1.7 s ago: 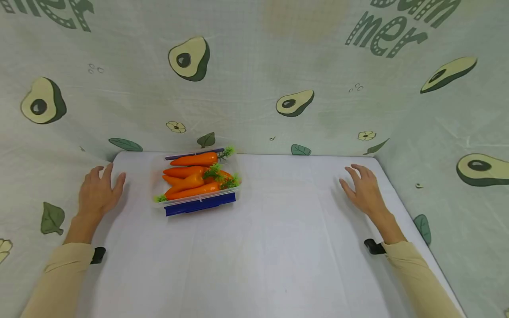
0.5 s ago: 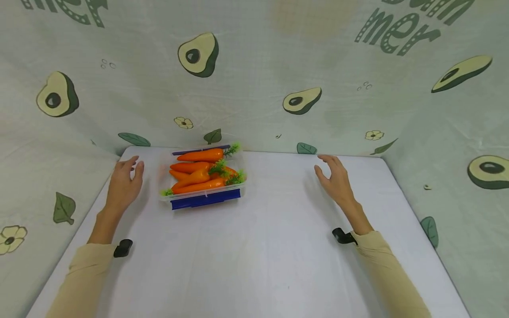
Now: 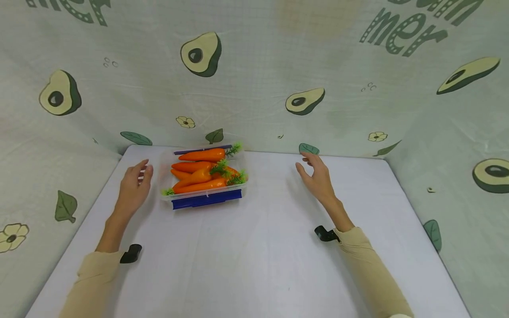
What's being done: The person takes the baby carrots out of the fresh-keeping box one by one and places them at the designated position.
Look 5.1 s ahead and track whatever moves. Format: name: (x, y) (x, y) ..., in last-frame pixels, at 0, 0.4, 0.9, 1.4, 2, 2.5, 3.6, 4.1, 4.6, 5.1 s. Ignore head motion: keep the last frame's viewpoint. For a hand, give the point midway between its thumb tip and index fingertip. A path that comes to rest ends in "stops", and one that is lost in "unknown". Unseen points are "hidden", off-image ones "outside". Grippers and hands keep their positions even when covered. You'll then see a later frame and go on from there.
clear plastic box with blue latches: (205, 178) (205, 178) (205, 178) (205, 178) (205, 179) (207, 180) (224, 187) (230, 192) (237, 198) (241, 203)
orange carrot with green top: (207, 155) (207, 155) (207, 155) (207, 155) (208, 155) (210, 156) (227, 163) (234, 169) (240, 174) (246, 178)
orange carrot with green top: (196, 178) (196, 178) (196, 178) (196, 178) (196, 178) (199, 179) (214, 187) (221, 192) (226, 198) (230, 204)
orange carrot with green top: (205, 185) (205, 185) (205, 185) (205, 185) (205, 187) (207, 188) (222, 197) (228, 203) (233, 209) (237, 216)
orange carrot with green top: (192, 167) (192, 167) (192, 167) (192, 167) (193, 167) (195, 168) (213, 174) (220, 179) (227, 184) (231, 188)
left hand: (144, 163) (148, 167) (152, 168) (155, 168) (157, 168) (160, 169) (178, 174) (185, 178) (191, 182) (195, 186)
right hand: (301, 159) (281, 158) (261, 160) (249, 163) (247, 165) (249, 166) (268, 178) (275, 185) (283, 193) (288, 201)

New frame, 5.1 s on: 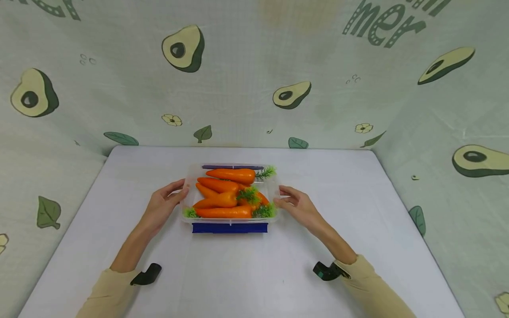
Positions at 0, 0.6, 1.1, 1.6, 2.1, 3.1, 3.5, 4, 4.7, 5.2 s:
orange carrot with green top: (235, 175) (236, 175) (236, 175) (234, 175) (234, 176) (259, 155) (281, 155) (295, 163) (298, 178) (297, 177)
left hand: (184, 185) (185, 178) (187, 171) stops
right hand: (278, 195) (277, 180) (259, 172) (244, 176) (242, 181) (266, 163) (288, 162) (303, 170) (306, 183) (306, 183)

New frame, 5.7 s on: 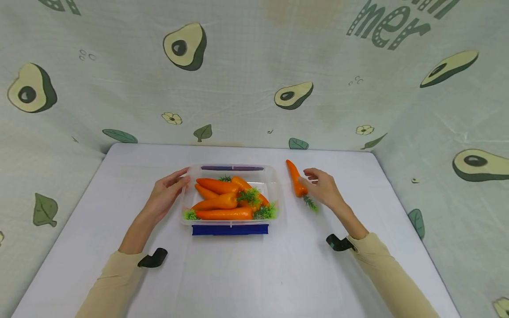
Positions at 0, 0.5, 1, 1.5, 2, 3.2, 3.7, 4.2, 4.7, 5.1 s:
orange carrot with green top: (220, 201) (220, 201) (220, 201) (220, 201) (218, 202) (233, 183) (260, 166) (288, 161) (308, 165) (312, 172)
right hand: (304, 177) (284, 168) (255, 173) (229, 186) (217, 203) (244, 185) (270, 171) (296, 168) (315, 172) (320, 178)

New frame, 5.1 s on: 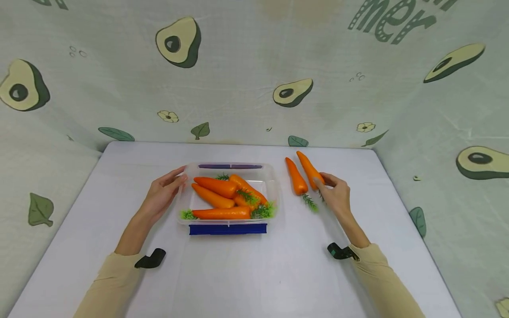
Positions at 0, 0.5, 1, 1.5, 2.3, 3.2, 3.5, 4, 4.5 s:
orange carrot with green top: (227, 213) (227, 213) (227, 213) (227, 213) (227, 213) (227, 213) (225, 214) (232, 193) (263, 169)
right hand: (320, 177) (321, 180) (320, 175) (302, 167) (257, 180) (232, 215) (232, 217) (244, 200) (270, 177)

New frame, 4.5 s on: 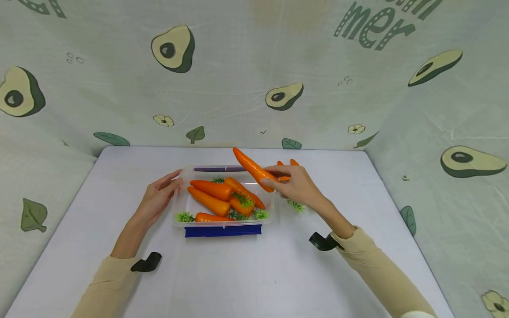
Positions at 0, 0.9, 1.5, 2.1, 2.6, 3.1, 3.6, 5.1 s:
orange carrot with green top: (257, 171) (309, 166) (315, 177) (316, 179) (314, 186) stops
right hand: (264, 178) (316, 172) (323, 184) (326, 185) (315, 177) (291, 172) (258, 174) (220, 193)

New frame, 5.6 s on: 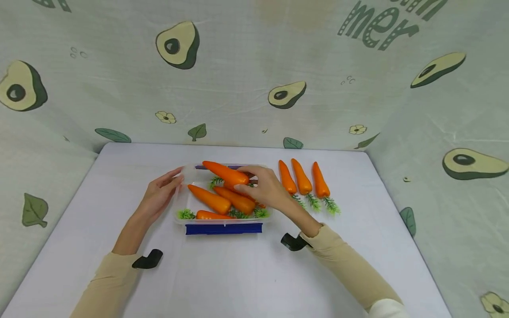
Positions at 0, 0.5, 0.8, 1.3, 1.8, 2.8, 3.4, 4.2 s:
orange carrot with green top: (229, 174) (257, 159) (278, 156) (312, 156) (335, 165) (336, 183) (331, 180) (331, 180)
right hand: (236, 181) (263, 167) (284, 164) (320, 166) (342, 174) (344, 188) (343, 184) (317, 169)

